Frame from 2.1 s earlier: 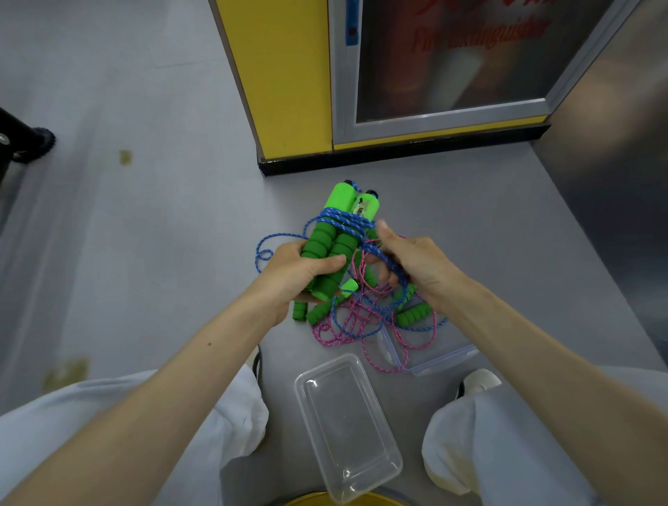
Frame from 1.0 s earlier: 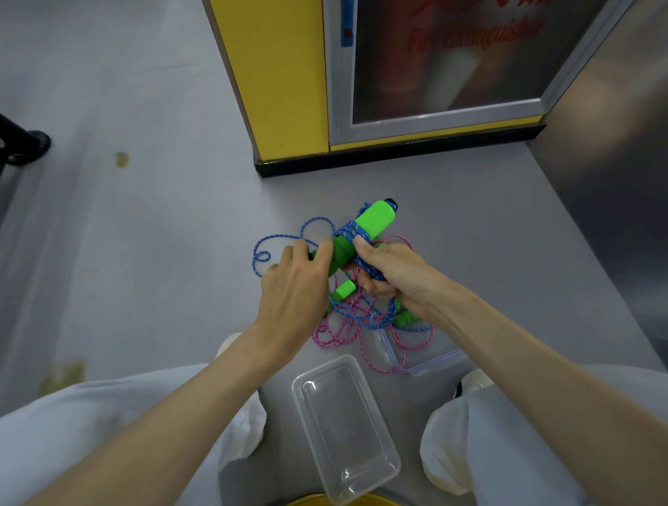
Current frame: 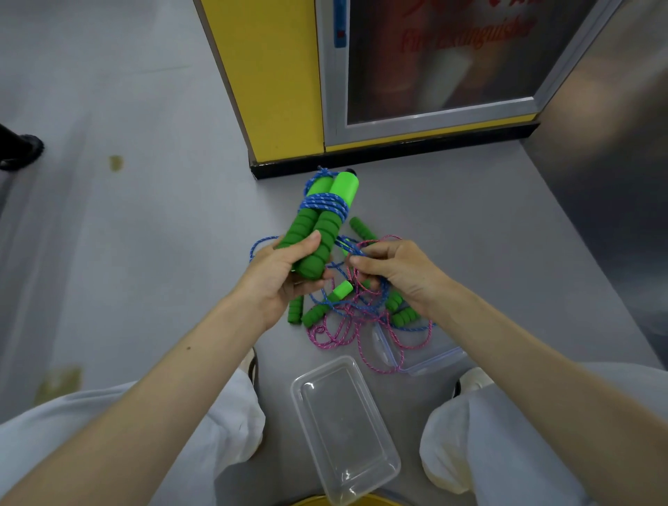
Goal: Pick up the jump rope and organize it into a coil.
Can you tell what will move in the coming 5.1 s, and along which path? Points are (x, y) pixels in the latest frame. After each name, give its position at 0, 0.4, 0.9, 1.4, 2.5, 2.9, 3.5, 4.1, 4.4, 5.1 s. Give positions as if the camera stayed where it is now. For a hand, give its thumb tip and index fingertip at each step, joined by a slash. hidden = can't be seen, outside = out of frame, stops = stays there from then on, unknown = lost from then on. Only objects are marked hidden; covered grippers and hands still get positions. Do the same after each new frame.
blue jump rope with green handles: (322, 212) (332, 218) (333, 214) (356, 230) (326, 223) (334, 229) (358, 233) (357, 227) (341, 225) (340, 225)
left hand: (324, 236)/(326, 239) (330, 251)/(317, 235) (322, 248)/(310, 223) (300, 261)/(326, 223) (326, 253)/(314, 235) (324, 254)/(306, 227) (339, 287)/(334, 231) (343, 247)/(337, 244) (328, 246)/(329, 246) (321, 249)/(309, 225)
right hand: (349, 258)/(347, 264) (376, 243)/(371, 267) (359, 243)/(353, 266) (359, 251)/(348, 260) (358, 263)/(358, 277) (351, 255)/(349, 282) (353, 247)/(354, 281) (363, 231)/(361, 255) (359, 234)/(357, 271) (355, 242)/(358, 269)

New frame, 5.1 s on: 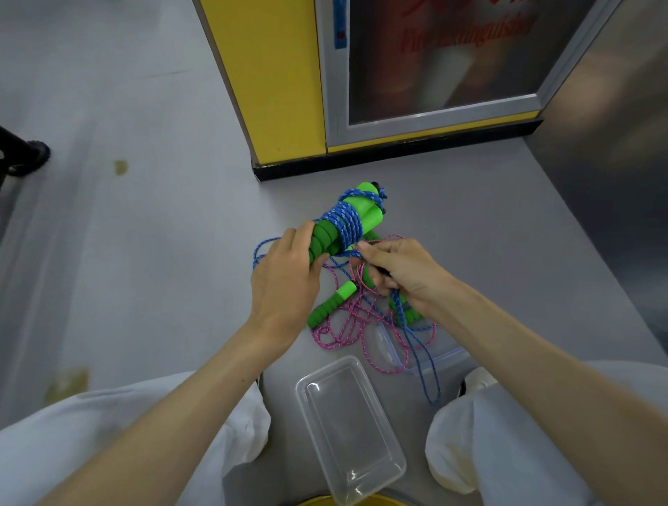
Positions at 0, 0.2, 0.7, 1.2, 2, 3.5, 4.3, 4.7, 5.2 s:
blue jump rope with green handles: (342, 225) (352, 230) (367, 224) (349, 231) (342, 232) (349, 243) (365, 239) (365, 241) (348, 233)
left hand: (324, 250)/(311, 227) (325, 262)/(319, 232) (372, 273)/(350, 230) (339, 249)/(346, 260) (331, 253)/(311, 233) (335, 263)/(328, 246) (340, 278)/(347, 244) (344, 245)/(336, 242) (343, 262)/(332, 246)
right hand: (357, 243)/(361, 270) (358, 243)/(369, 274) (364, 224)/(372, 251) (358, 232)/(352, 265) (355, 259)/(356, 281) (357, 273)/(353, 292) (357, 242)/(364, 265) (363, 246)/(364, 265) (354, 261)/(354, 282)

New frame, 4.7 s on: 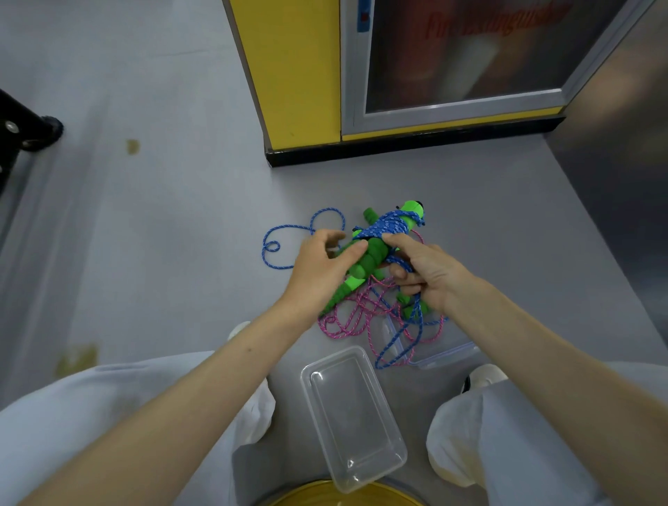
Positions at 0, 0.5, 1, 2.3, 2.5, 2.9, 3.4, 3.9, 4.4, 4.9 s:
blue jump rope with green handles: (382, 231) (366, 221) (378, 228) (378, 233) (378, 234) (382, 234) (385, 234) (377, 237) (355, 230) (358, 226)
left hand: (362, 233)/(353, 230) (359, 250)/(348, 234) (346, 267)/(346, 221) (363, 258)/(346, 226) (354, 263)/(346, 228) (349, 256)/(362, 240) (372, 245)/(350, 222) (363, 276)/(350, 229) (347, 262)/(335, 237) (347, 255)/(351, 252)
right hand: (380, 236)/(380, 254) (370, 250)/(369, 272) (368, 252)/(363, 273) (368, 260)/(365, 281) (369, 261)/(364, 279) (370, 233)/(366, 266) (372, 237)/(362, 257) (368, 265)/(376, 274) (400, 233)/(391, 246) (413, 264)/(412, 238)

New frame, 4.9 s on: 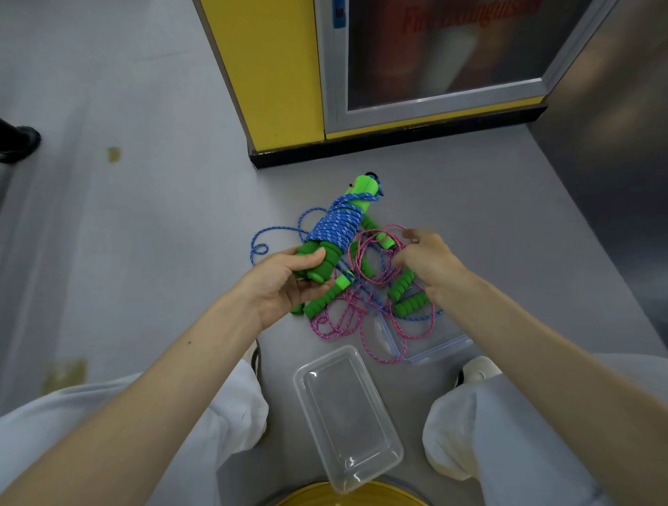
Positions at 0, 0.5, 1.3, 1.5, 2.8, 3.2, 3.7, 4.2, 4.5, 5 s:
blue jump rope with green handles: (338, 226) (366, 229) (352, 241) (338, 235) (337, 291) (347, 263) (354, 244) (347, 240) stops
left hand: (329, 256)/(333, 253) (341, 260)/(359, 256) (330, 268)/(332, 238) (320, 263)/(319, 232) (297, 300)/(325, 264) (306, 256)/(307, 212) (363, 264)/(354, 262) (352, 262)/(346, 257) (351, 263)/(343, 259) (352, 257)/(349, 253)
right hand: (397, 262)/(396, 236) (359, 273)/(359, 264) (382, 258)/(377, 253) (390, 243)/(386, 244) (352, 290)/(352, 269) (355, 273)/(354, 249) (359, 252)/(363, 238) (355, 245)/(358, 230) (351, 249)/(350, 242) (357, 247)/(347, 247)

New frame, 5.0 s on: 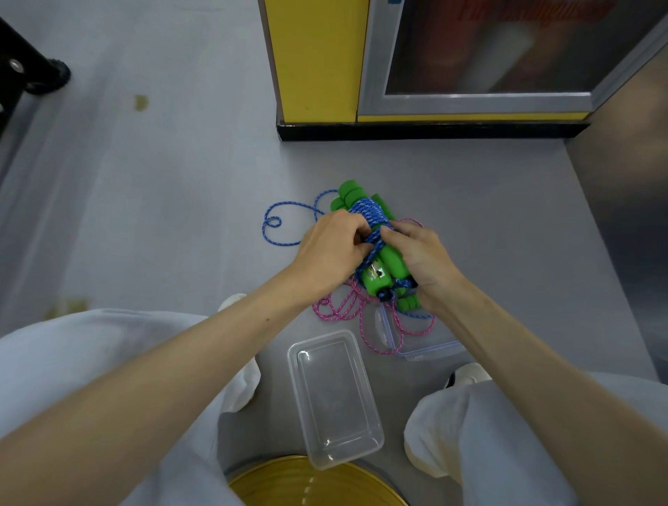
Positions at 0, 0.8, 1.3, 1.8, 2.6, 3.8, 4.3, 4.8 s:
blue jump rope with green handles: (371, 223) (371, 226) (375, 241) (364, 253) (357, 265) (368, 244) (372, 248) (354, 281)
left hand: (372, 239)/(369, 234) (367, 245)/(362, 241) (358, 249)/(362, 243) (351, 254)/(349, 257) (347, 266)/(351, 268) (338, 236)/(333, 222) (338, 244)/(329, 231) (351, 237)/(344, 230)
right hand: (379, 230)/(369, 227) (375, 231)/(374, 225) (368, 247)/(369, 247) (356, 251)/(355, 259) (357, 261)/(359, 267) (354, 257)/(357, 243) (354, 266)/(362, 247) (338, 303)/(350, 274)

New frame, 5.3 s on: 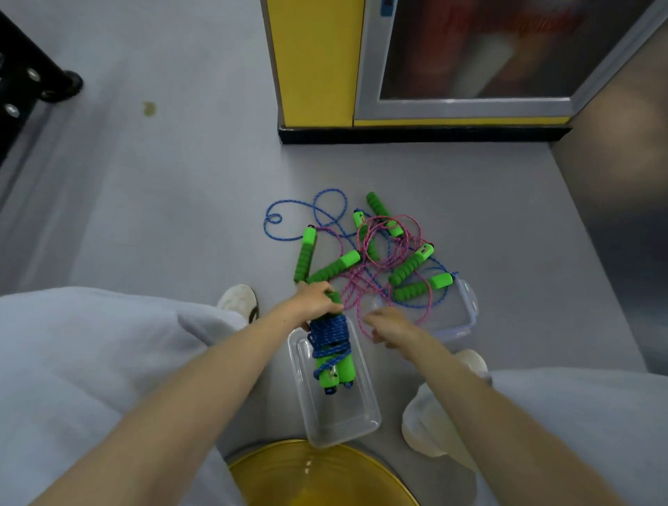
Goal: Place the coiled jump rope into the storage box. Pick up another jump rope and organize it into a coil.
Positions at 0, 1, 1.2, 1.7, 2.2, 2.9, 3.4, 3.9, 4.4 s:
blue jump rope with green handles: (330, 337) (349, 375) (351, 373) (345, 376) stops
pink jump rope with green handles: (336, 267) (336, 267) (336, 267) (336, 267) (340, 264) (356, 245) (336, 183) (340, 218) (339, 207)
left hand: (344, 307)/(334, 294) (351, 368)/(327, 354) (354, 366)/(331, 353) (337, 308)/(336, 315) (328, 282)/(324, 267) (334, 241)/(338, 240) (316, 207)/(332, 200) (357, 242)/(350, 226) (363, 206)/(356, 213)
right hand: (364, 316)/(367, 323) (364, 362)/(369, 363) (362, 363)/(368, 363) (361, 324)/(366, 322) (369, 314)/(371, 316) (385, 265)/(399, 220) (410, 249)/(412, 256) (397, 193)/(392, 198) (395, 203)/(382, 219)

